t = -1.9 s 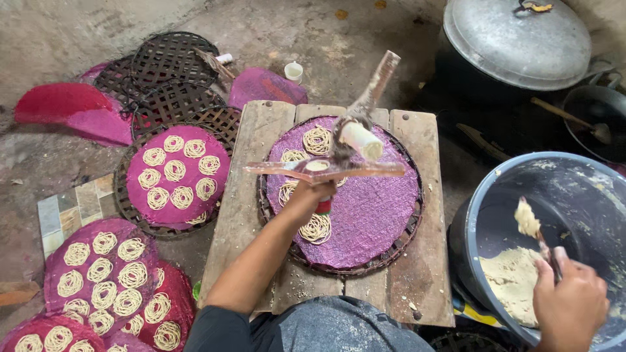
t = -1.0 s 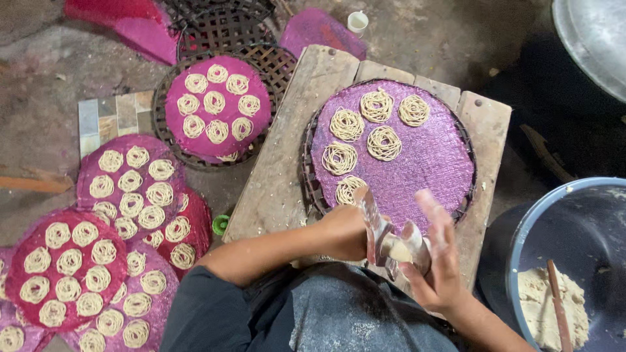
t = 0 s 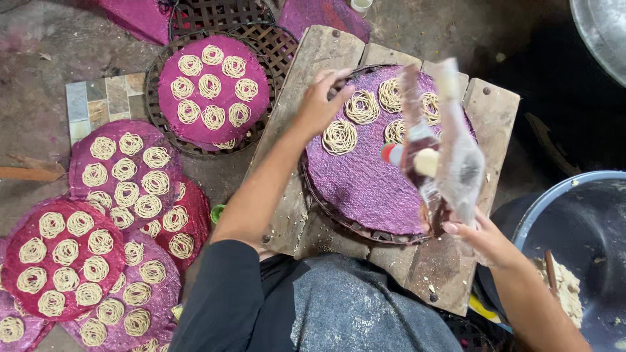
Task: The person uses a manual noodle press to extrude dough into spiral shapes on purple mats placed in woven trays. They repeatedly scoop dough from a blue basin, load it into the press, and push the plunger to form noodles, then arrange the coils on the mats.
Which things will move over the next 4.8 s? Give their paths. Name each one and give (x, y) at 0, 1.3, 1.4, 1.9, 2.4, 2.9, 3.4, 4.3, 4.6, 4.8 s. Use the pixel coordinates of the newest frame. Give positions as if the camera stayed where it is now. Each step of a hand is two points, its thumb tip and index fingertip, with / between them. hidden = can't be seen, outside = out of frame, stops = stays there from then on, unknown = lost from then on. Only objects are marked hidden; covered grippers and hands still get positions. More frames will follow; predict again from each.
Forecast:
wooden noodle press barrel with red nozzle: (416, 156) (366, 163) (363, 156) (368, 153) (373, 144) (403, 179) (410, 170) (417, 154) (413, 145) (425, 145)
white press plunger with wooden handle: (456, 166) (393, 145) (386, 141) (392, 136) (399, 137) (435, 171) (435, 160) (445, 149) (440, 145) (456, 148)
left hand: (358, 87)/(353, 74) (298, 85)/(314, 95) (291, 75)/(308, 88) (293, 73)/(319, 77) (343, 156)/(345, 130) (343, 88)/(377, 101) (351, 89)/(371, 108) (388, 109)/(401, 130) (388, 133)/(390, 130) (391, 150)/(394, 123)
right hand: (444, 225)/(448, 195) (420, 166)/(432, 171) (413, 163)/(424, 171) (420, 154)/(427, 163) (423, 160)/(423, 155) (459, 184)/(440, 215) (456, 176)/(455, 196) (469, 169)/(469, 164) (459, 167)/(462, 156) (476, 171)/(464, 160)

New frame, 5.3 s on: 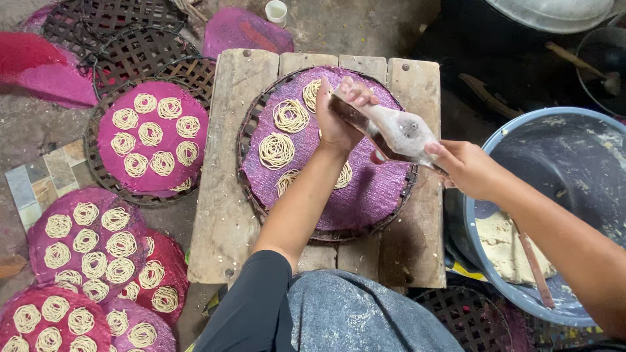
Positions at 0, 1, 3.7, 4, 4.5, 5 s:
wooden noodle press barrel with red nozzle: (383, 147) (390, 141) (306, 248) (311, 165) (466, 192) (502, 210)
white press plunger with wooden handle: (405, 132) (410, 125) (357, 238) (438, 278) (539, 185) (579, 193)
left hand: (320, 74)/(342, 92) (332, 76)/(351, 83) (298, 272)/(327, 244) (320, 205)/(326, 197) (472, 219)/(476, 211) (528, 225)/(533, 194)
right hand: (431, 145)/(430, 155) (433, 137)/(433, 144) (372, 226)/(375, 227) (477, 288)/(477, 269) (564, 255)/(602, 242) (524, 254)/(522, 260)

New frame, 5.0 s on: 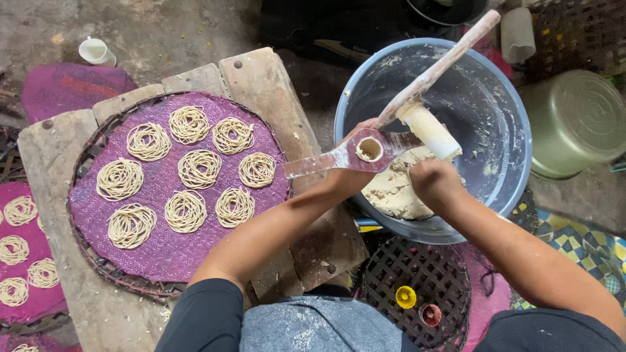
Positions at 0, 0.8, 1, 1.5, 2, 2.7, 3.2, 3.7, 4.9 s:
wooden noodle press barrel with red nozzle: (368, 151) (301, 119) (267, 167) (158, 221) (104, 228) (117, 226) (107, 223) (174, 266) (142, 166)
white press plunger with wooden handle: (415, 106) (343, 74) (311, 113) (187, 164) (107, 167) (107, 155) (114, 143) (170, 257) (168, 141)
narrow wooden dough spatula: (424, 185) (425, 181) (387, 170) (220, 197) (175, 205) (163, 213) (352, 214) stops
woven tray lined with a purple mat: (179, 190) (179, 190) (179, 190) (179, 190) (179, 190) (179, 190) (179, 190) (179, 190) (177, 162)
scoop of pale dough: hidden (374, 162) (330, 160) (151, 225) (89, 233) (104, 228) (102, 220) hidden hidden
left hand: (393, 154)/(383, 124) (328, 126)/(315, 105) (288, 161)/(276, 143) (190, 219)/(171, 195) (130, 220)/(101, 206) (132, 228)/(73, 202) (150, 233)/(149, 219) (197, 276)/(181, 255) (72, 201)/(37, 176)
right hand: (419, 173)/(421, 180) (435, 190)/(427, 178) (403, 177)/(389, 173) (216, 213)/(189, 202) (181, 218)/(150, 202) (186, 216)/(157, 201) (321, 154)/(324, 101) (195, 269)/(153, 239) (196, 188)/(188, 186)

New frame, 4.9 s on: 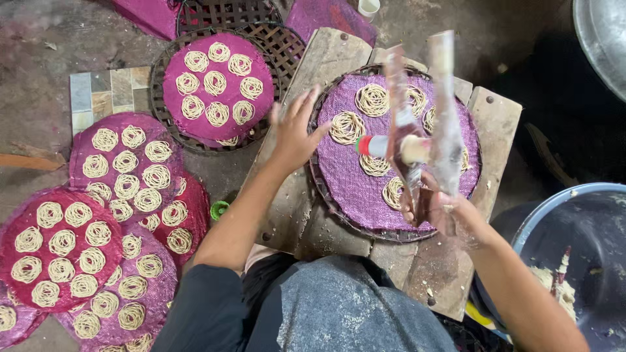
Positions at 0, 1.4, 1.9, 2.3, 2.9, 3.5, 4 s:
wooden noodle press barrel with red nozzle: (403, 147) (358, 135) (367, 124) (379, 198) (380, 194) (386, 182) (384, 181)
white press plunger with wooden handle: (442, 149) (384, 129) (397, 127) (407, 189) (408, 192) (413, 176) (414, 183)
left hand: (331, 124)/(321, 90) (292, 66)/(322, 71) (329, 136)/(334, 120) (312, 115)/(354, 112) (318, 120)/(343, 139) (327, 113)/(349, 130) (359, 150)/(366, 161)
right hand: (442, 199)/(403, 180) (409, 147)/(411, 163) (416, 148)/(408, 145) (436, 194)/(418, 228) (432, 204)/(431, 223) (439, 190)/(443, 191) (436, 201)/(426, 192)

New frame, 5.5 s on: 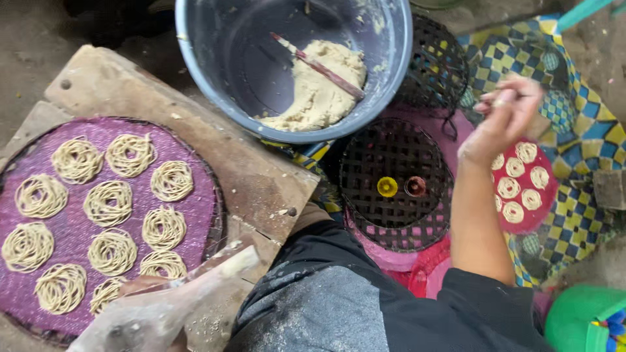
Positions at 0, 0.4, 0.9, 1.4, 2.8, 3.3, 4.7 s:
wooden noodle press barrel with red nozzle: (174, 285) (170, 290) (182, 262) (171, 269) (78, 328) outside (54, 254)
white press plunger with wooden handle: (147, 321) (151, 319) (164, 287) (158, 289) (58, 293) (27, 323) (36, 228)
round pink-purple mesh mat: (445, 132) (455, 146) (453, 145) (446, 146) hidden outside (61, 210)
left hand: (145, 289)/(147, 286) (153, 273)/(152, 271) (168, 246)/(164, 244) (163, 247)/(154, 244) (98, 273)/(78, 275) (67, 306)/(38, 315) outside
right hand: (499, 89)/(498, 84) (404, 127)/(412, 116) (409, 129)/(416, 130) (379, 116)/(405, 109) unknown

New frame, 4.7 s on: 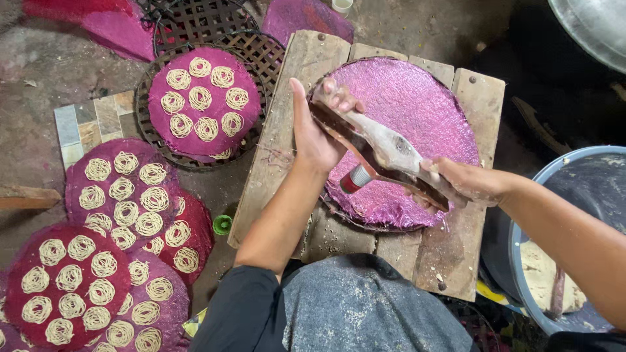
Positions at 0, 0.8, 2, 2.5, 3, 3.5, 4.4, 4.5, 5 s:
wooden noodle press barrel with red nozzle: (374, 164) (348, 142) (357, 134) (412, 272) (513, 241) (515, 211) (530, 244) (519, 237) (542, 241)
white press plunger with wooden handle: (395, 152) (368, 131) (387, 126) (430, 303) (615, 298) (582, 207) (594, 220) (587, 216) (618, 219)
narrow wooden dough spatula: (559, 288) (559, 288) (559, 288) (559, 288) (559, 288) (559, 288) (559, 288) (559, 288) (558, 275)
left hand: (284, 76)/(325, 86) (274, 79)/(300, 95) (350, 154)/(351, 130) (404, 291)/(435, 273) (507, 247)/(516, 257) (524, 235)/(529, 211) (516, 268)/(568, 201) (509, 261)/(553, 196) (558, 269)/(569, 202)
right hand: (428, 160)/(419, 194) (393, 140)/(398, 147) (409, 147)/(409, 137) (483, 311)/(480, 295) outside (609, 290)/outside outside (578, 288)/(586, 280) (547, 283)/(556, 271)

